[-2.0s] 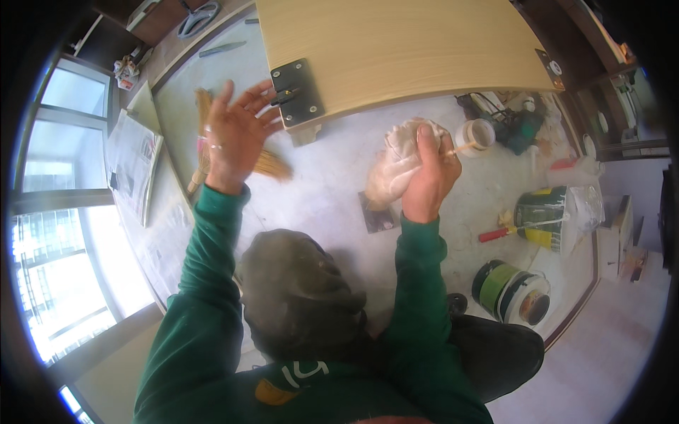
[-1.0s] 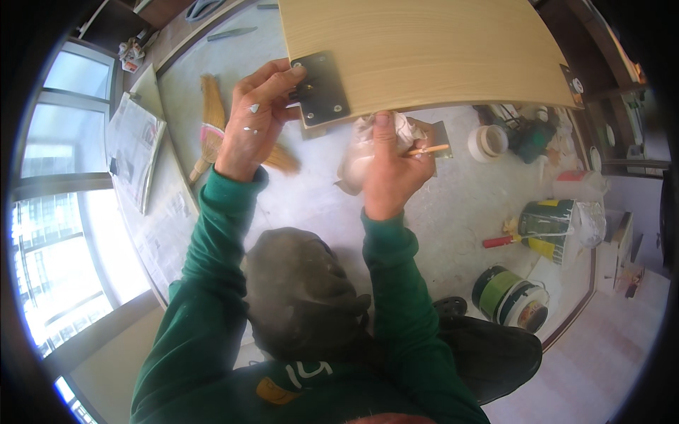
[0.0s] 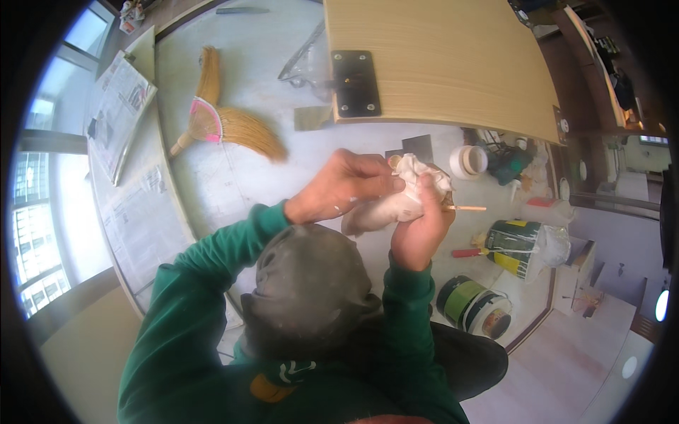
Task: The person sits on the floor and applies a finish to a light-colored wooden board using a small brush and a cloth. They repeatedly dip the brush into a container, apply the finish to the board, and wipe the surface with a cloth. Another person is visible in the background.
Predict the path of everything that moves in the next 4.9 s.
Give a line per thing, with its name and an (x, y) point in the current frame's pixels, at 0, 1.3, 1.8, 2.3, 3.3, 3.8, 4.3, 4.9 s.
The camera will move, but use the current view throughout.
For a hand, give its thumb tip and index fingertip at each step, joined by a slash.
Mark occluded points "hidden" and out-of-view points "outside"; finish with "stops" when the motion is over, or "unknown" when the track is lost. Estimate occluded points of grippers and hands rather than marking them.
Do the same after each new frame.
crumpled off-white cloth: (399, 197) (316, 75) (452, 97) (374, 27) (296, 18) (193, 119) hidden hidden
thin wooden-handled brush: (463, 209) (451, 180) (472, 163) (471, 169) (469, 170) (449, 185) (448, 186) (489, 264)
left hand: (393, 189)/(396, 187) outside/(376, 9) (448, 88)/(460, 91) (425, 105)/(445, 112) (366, 105)/(381, 109) (219, 91)/(232, 89) (341, 160)/(342, 152) (388, 173)/(384, 154)
right hand: (423, 174)/(417, 162) (414, 134)/(397, 137) (469, 141)/(449, 117) (472, 139)/(454, 116) (471, 142)/(454, 116) (484, 172)/(466, 153) (449, 176)/(442, 171) (409, 159)/(408, 162)

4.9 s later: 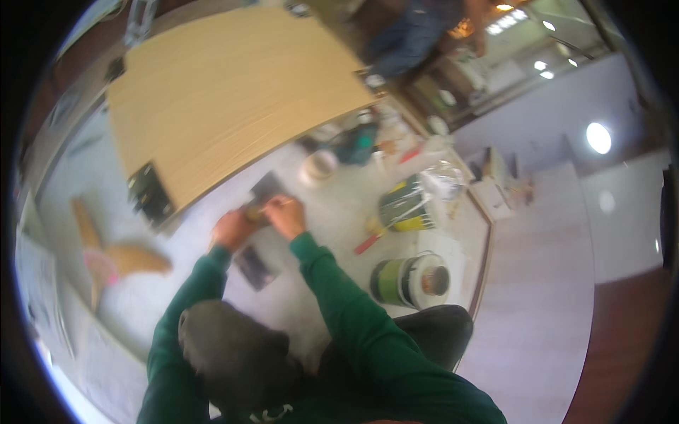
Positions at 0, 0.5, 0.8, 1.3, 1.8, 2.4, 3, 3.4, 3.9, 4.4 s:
thin wooden-handled brush: (387, 244) (442, 270) (468, 283) (453, 286) (464, 244) (450, 224) (441, 224) (438, 225) (468, 224) (460, 288)
small cup of yellow finish: (255, 214) (252, 211) (302, 205) (382, 225) (399, 238) (397, 237) (400, 229) (400, 227) (405, 230) (395, 234)
open round metal tin: (434, 280) (434, 280) (434, 280) (432, 280) (438, 242) (428, 225) (430, 220) (431, 219) (436, 222) (434, 283)
left hand: (257, 225)/(246, 210) (251, 219)/(245, 209) (296, 212)/(289, 195) (370, 233)/(370, 212) (387, 246)/(390, 227) (387, 248)/(387, 229) (391, 242)/(389, 221) (394, 242)/(390, 219) (397, 243)/(395, 219) (380, 244)/(387, 222)
right hand: (266, 203)/(267, 205) (426, 192)/(416, 198) (458, 276)/(455, 283) (438, 286)/(436, 291) (448, 244)/(446, 249) (442, 222)/(446, 227) (438, 219)/(446, 222) (439, 217)/(446, 223) (448, 223)/(450, 226) (442, 285)/(441, 293)

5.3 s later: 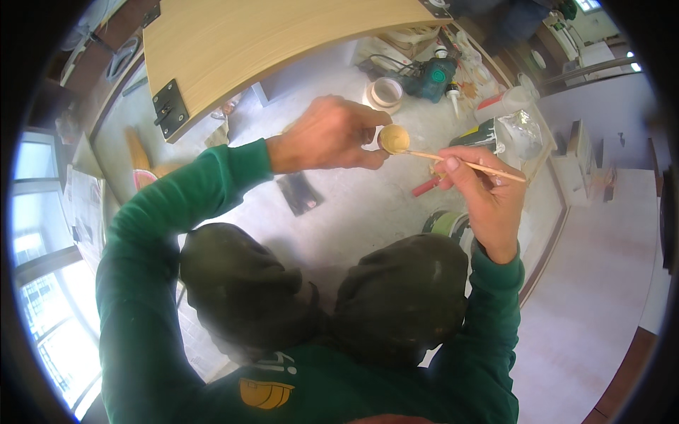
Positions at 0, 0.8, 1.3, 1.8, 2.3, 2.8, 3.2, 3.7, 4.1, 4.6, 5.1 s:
thin wooden-handled brush: (462, 163) (440, 148) (433, 152) (436, 157) (439, 151) (440, 148) (427, 135) (435, 137) (432, 139) (430, 137) (439, 132)
small cup of yellow finish: (394, 139) (373, 131) (375, 131) (379, 132) (376, 129) (377, 126) (372, 118) stops
left hand: (371, 157)/(387, 127) (353, 149)/(364, 119) (359, 147)/(369, 119) (363, 149)/(372, 120) (360, 147)/(370, 119) (359, 144)/(367, 116) (358, 134)/(365, 109) (356, 140)/(363, 111) stops
right hand: (451, 158)/(444, 148) (418, 146)/(414, 138) (416, 151)/(408, 143) (418, 152)/(411, 143) (421, 144)/(418, 137) (419, 143)/(416, 136) (408, 132)/(404, 125) (414, 130)/(413, 124) (416, 132)/(414, 126) (417, 132)/(415, 124) (422, 126)/(416, 122)

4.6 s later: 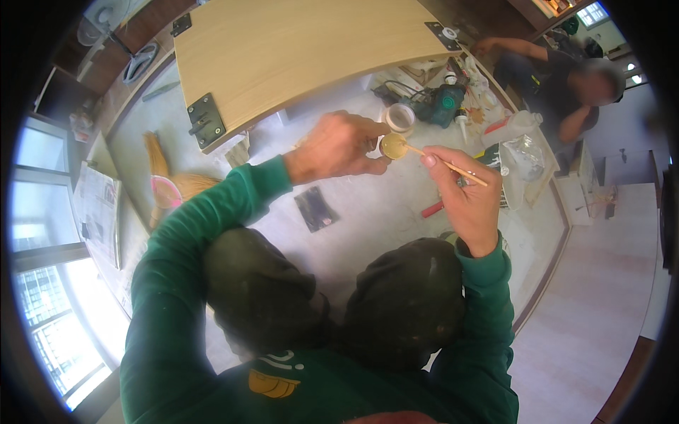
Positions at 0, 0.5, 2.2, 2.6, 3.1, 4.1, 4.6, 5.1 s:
thin wooden-handled brush: (443, 163) (450, 159) (435, 162) (431, 163) (436, 162) (440, 162) (442, 176) (440, 178)
left hand: (378, 165)/(387, 135) (379, 163)/(387, 135) (371, 165)/(379, 135) (370, 163)/(378, 135) (371, 165)/(379, 135) (369, 160)/(375, 133) stops
right hand: (432, 159)/(431, 151) (436, 153)/(431, 150) (421, 154)/(418, 149) (419, 155)/(416, 149) (419, 156)/(417, 150) (435, 158)/(429, 147) (443, 175)/(437, 163) (440, 182)/(433, 170)

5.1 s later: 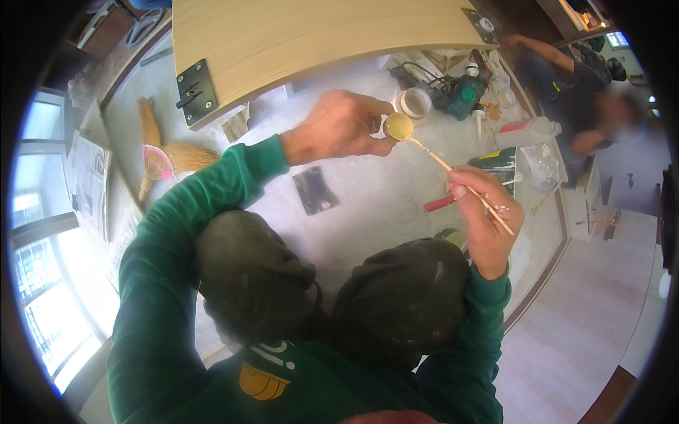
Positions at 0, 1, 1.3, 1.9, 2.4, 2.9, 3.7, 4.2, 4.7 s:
crumpled off-white cloth: hidden hidden hidden (308, 169) (322, 249) (358, 237) (277, 154) (252, 181) (246, 180)
thin wooden-handled brush: (459, 183) (490, 187) (510, 201) (481, 137) (503, 83) (559, 117) (489, 93) (474, 96) (474, 96)
small cup of yellow finish: (398, 127) (336, 128) stops
left hand: (384, 143)/(389, 116) (335, 136)/(332, 120) (338, 140)/(333, 124) (313, 180)/(325, 165) (381, 353)/(386, 332) (378, 247)/(367, 235) (382, 164)/(372, 158) (363, 180)/(353, 178) (358, 180)/(348, 176)
right hand: (458, 187)/(453, 173) (506, 206)/(499, 190) (527, 219)/(521, 202) (510, 155)/(491, 135) (525, 79)/(508, 74) (565, 110)/(553, 102) (485, 89)/(471, 76) (471, 88)/(458, 77) (468, 84)/(457, 74)

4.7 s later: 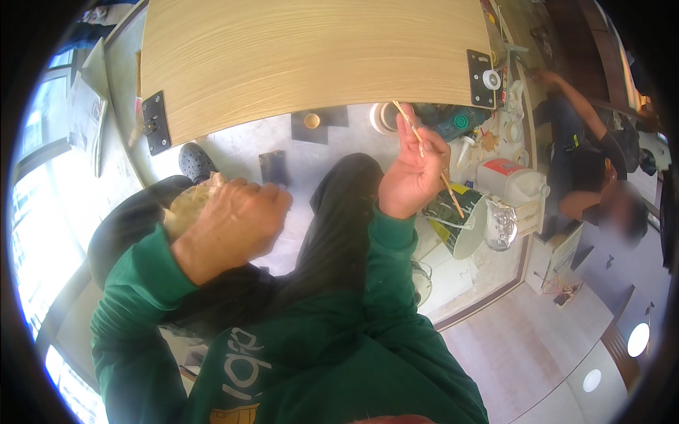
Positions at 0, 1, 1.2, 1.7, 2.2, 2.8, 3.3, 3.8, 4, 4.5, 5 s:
thin wooden-handled brush: (429, 159) (440, 157) (450, 156) (439, 157) (458, 155) (462, 156) (481, 161) (475, 160) (479, 161) (473, 159) (434, 168)
right hand: (429, 144)/(422, 128) (443, 144)/(435, 127) (454, 146)/(448, 130) (442, 144)/(434, 128) (462, 144)/(457, 129) (464, 147)/(460, 130) (484, 148)/(481, 133) (477, 148)/(478, 133) (479, 149)/(479, 135) (474, 148)/(472, 134) (435, 155)/(427, 140)

